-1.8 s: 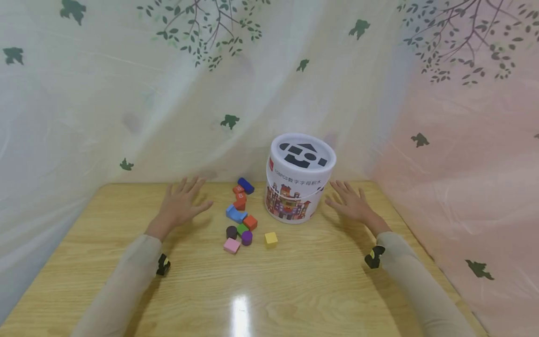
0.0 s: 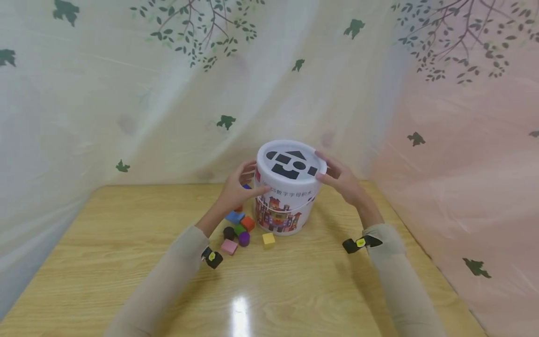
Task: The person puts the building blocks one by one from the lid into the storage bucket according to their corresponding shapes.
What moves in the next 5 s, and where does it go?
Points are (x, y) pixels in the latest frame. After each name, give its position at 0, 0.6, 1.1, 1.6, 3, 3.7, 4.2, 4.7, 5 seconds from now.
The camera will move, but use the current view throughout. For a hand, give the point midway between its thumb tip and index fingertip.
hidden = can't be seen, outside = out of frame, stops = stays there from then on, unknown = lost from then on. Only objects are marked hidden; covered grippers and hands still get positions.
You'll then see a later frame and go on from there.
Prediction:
yellow cube block: (269, 241) (269, 241) (269, 241) (269, 241) (269, 240) (256, 223) (247, 194) (247, 165) (252, 160)
left hand: (265, 174) (262, 176) (261, 200) (265, 229) (266, 241) (253, 224) (242, 198) (243, 168) (247, 161)

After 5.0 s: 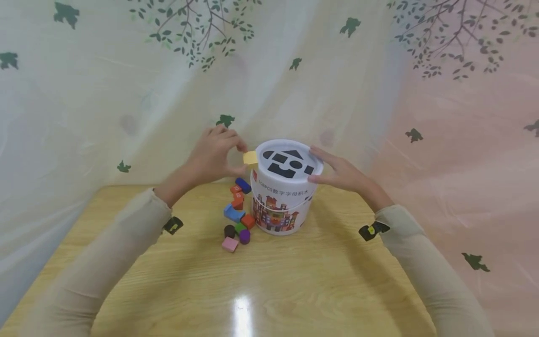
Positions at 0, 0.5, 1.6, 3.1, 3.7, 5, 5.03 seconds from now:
yellow cube block: (250, 158) (262, 149) (278, 154) hidden hidden hidden hidden
left hand: (246, 159) (258, 149) (276, 151) (270, 154) (243, 163) (248, 220) (248, 220)

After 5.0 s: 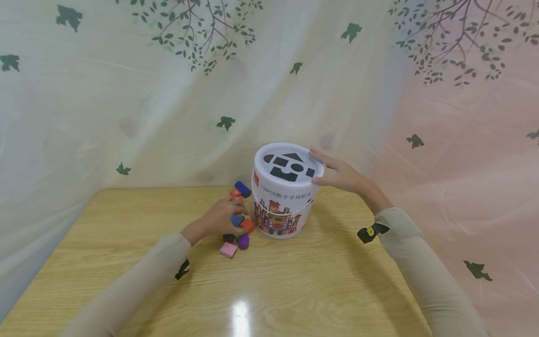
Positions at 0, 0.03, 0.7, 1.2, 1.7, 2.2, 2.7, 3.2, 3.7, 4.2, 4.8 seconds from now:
orange-red cube block: (248, 226) (248, 226) (248, 225) (248, 225) (245, 215) (238, 195) (240, 163) (262, 152) (279, 157) stops
left hand: (247, 224) (248, 224) (249, 226) (249, 224) (247, 216) (238, 196) (239, 163) (261, 151) (279, 156) stops

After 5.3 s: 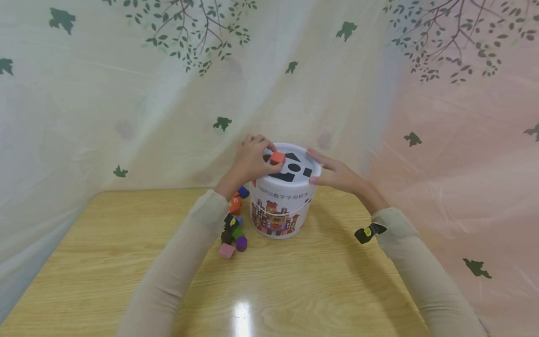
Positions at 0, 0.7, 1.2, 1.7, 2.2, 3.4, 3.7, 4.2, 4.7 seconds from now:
light blue arch block: (238, 220) (238, 220) (238, 220) (238, 220) (238, 220) (238, 220) (238, 220) (228, 219) (225, 220)
left hand: (278, 158) (279, 159) (279, 156) (278, 155) (263, 153) (226, 204) (223, 212) (224, 214) (222, 217)

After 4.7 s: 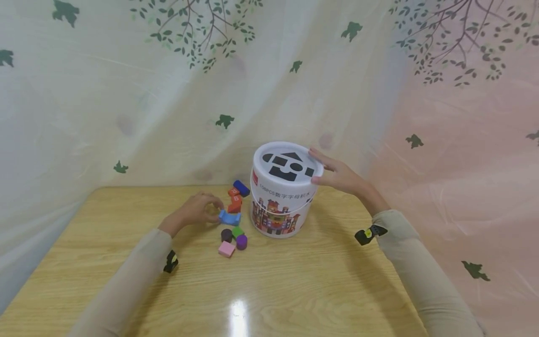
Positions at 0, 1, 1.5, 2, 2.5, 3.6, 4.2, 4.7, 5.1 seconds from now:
light blue arch block: (230, 218) (228, 201) (234, 176) (263, 164) (283, 173) (289, 175) (288, 175) (288, 175) hidden
left hand: (222, 215) (218, 200) (222, 174) (247, 160) (270, 164) (277, 165) stops

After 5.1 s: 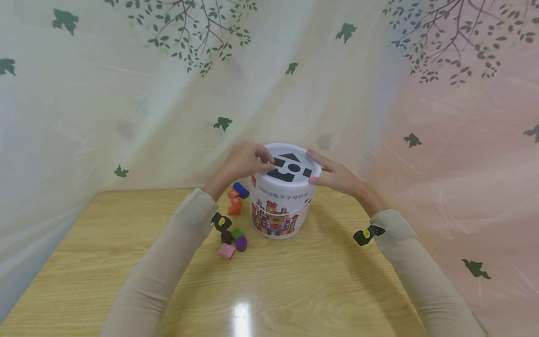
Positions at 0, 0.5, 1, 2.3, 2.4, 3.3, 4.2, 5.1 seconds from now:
dark brown cylinder block: (226, 238) (226, 238) (226, 238) (226, 238) (226, 238) (225, 236) (226, 234) (223, 211)
left hand: (274, 166) (270, 164) (256, 157) (234, 217) (232, 221) (225, 236) (226, 234) (223, 211)

